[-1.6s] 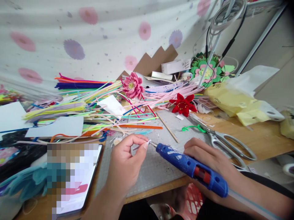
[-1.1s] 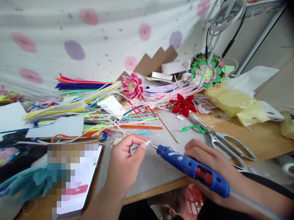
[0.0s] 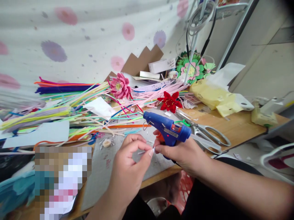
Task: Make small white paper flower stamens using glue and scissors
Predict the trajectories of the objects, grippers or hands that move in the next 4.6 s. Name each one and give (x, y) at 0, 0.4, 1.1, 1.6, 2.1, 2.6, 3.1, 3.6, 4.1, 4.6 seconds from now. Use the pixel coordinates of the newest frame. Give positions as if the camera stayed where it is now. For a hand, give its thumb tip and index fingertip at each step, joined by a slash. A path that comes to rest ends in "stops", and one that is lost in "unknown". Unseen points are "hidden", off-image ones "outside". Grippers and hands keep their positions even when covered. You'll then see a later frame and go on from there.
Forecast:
blue hot glue gun: (167, 129) (168, 130) (199, 107) (220, 115) (219, 117) stops
large silver scissors: (202, 133) (202, 133) (202, 133) (202, 133) (202, 133) (215, 134) (161, 177) (159, 174) (159, 173) (155, 172)
small white paper stamen: (153, 149) (153, 148) (140, 143) (136, 140) (132, 140) (127, 140) (125, 140) stops
left hand: (150, 149)/(152, 153) (148, 148)/(149, 154) (137, 141)/(137, 144) (136, 141)/(133, 141) (132, 141)/(130, 142) (129, 140)/(129, 144) (125, 139)/(124, 144) stops
right hand: (155, 149)/(155, 136) (156, 144)/(157, 141) (188, 115)/(190, 117) (213, 120)/(218, 120) (220, 125)/(222, 126) (204, 134)/(207, 120) (154, 192)/(157, 192) (152, 186)/(153, 186) (153, 185)/(153, 174) (149, 187)/(152, 187)

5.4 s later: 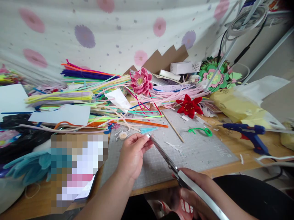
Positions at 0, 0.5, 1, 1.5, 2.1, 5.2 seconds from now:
blue hot glue gun: (249, 132) (249, 132) (249, 132) (249, 132) (249, 132) (262, 135)
large silver scissors: (181, 175) (184, 185) (209, 150) (214, 135) (226, 138) (226, 138)
small white paper stamen: (148, 136) (127, 133) (141, 140) (158, 138) (176, 150) (158, 143)
left hand: (150, 136)/(147, 139) (128, 132)/(126, 135) (144, 139)/(141, 143) (161, 138)/(157, 141) (173, 145)/(169, 147) (161, 145)/(157, 145)
right hand: (178, 189)/(171, 185) (182, 203)/(177, 198) (208, 155)/(205, 145) (214, 136)/(210, 129) (184, 153)/(186, 157) (260, 137)/(274, 145)

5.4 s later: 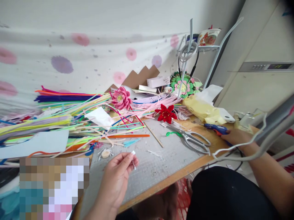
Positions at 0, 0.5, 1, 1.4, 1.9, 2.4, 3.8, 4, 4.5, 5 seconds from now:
blue hot glue gun: (219, 130) (182, 126) (150, 139) (164, 142) (166, 159) (167, 158) (223, 131) (220, 130) (220, 134) (220, 134)
small white paper stamen: (133, 153) (141, 152) (144, 157) (132, 150) (131, 153) (131, 153) (138, 154) (140, 153) (137, 150) (135, 154)
left hand: (134, 153)/(134, 155) (141, 152)/(142, 157) (145, 156)/(146, 160) (131, 152)/(132, 156) (130, 155)/(131, 158) (130, 154)/(131, 157) (138, 156)/(136, 157) (140, 156)/(138, 157) (138, 154)/(136, 155) (136, 156)/(135, 159)
right hand: (221, 133)/(227, 137) (176, 133)/(175, 130) (143, 155)/(145, 148) (156, 153)/(156, 150) (159, 167)/(168, 171) (161, 167)/(169, 171) (217, 127)/(222, 133) (218, 127)/(229, 135) (141, 161)/(139, 161) (141, 160)/(147, 161)

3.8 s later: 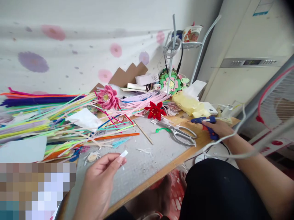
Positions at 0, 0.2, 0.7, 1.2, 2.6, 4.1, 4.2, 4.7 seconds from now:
small white paper stamen: (124, 154) (125, 154) (121, 151) (118, 155) (125, 157) (129, 165) stops
left hand: (123, 156)/(122, 157) (125, 156)/(124, 157) (121, 155)/(120, 156) (120, 157)/(119, 160) (125, 158)/(124, 163) (126, 164)/(128, 170) stops
right hand: (201, 121)/(206, 125) (202, 120)/(211, 127) (124, 161)/(124, 161) (124, 160)/(131, 160) (129, 154)/(131, 158) (128, 169)/(130, 164) (127, 172)/(130, 164) (128, 170)/(128, 167)

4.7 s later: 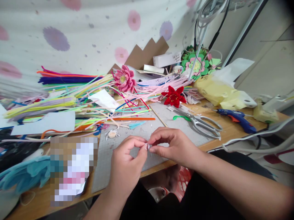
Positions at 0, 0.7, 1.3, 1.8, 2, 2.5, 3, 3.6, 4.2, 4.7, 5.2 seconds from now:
blue hot glue gun: (237, 118) (237, 118) (237, 118) (237, 118) (237, 118) (237, 118) (237, 118) (237, 118) (237, 118) (234, 114) (207, 119)
small white paper stamen: (148, 147) (150, 145) (152, 145) (152, 145) (152, 146) (152, 146) (152, 147) (151, 148) (149, 143) (148, 136) (143, 136)
left hand: (145, 145)/(147, 149) (146, 146)/(149, 149) (147, 148)/(153, 152) (147, 148)/(153, 151) (147, 148)/(151, 147) (147, 148)/(152, 149) (146, 148)/(151, 150) (146, 150)/(150, 153) (146, 144)/(146, 150) (146, 137)/(145, 138) (142, 136)/(142, 140)
right hand: (148, 150)/(148, 147) (151, 146)/(150, 147) (154, 145)/(151, 148) (154, 144)/(151, 148) (154, 144)/(152, 147) (153, 146)/(153, 148) (151, 148)/(155, 149) (154, 147)/(152, 148) (176, 119)/(172, 118) (238, 115)/(240, 116) unknown

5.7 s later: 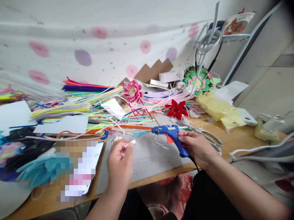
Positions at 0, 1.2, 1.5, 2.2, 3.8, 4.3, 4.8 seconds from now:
blue hot glue gun: (171, 136) (172, 159) (172, 159) (171, 162) (229, 127) (229, 111) (225, 129)
small white paper stamen: (133, 142) (135, 146) (136, 146) (137, 148) hidden (144, 149) (145, 148)
left hand: (133, 142)/(133, 147) (134, 147)/(136, 150) (134, 148)/(136, 152) (135, 151)/(137, 154) unknown
right hand: (176, 138)/(180, 135) (164, 167)/(167, 169) (165, 167)/(170, 172) (166, 167)/(171, 173) (224, 126)/(227, 129) (223, 113)/(224, 116) (226, 118)/(225, 123)

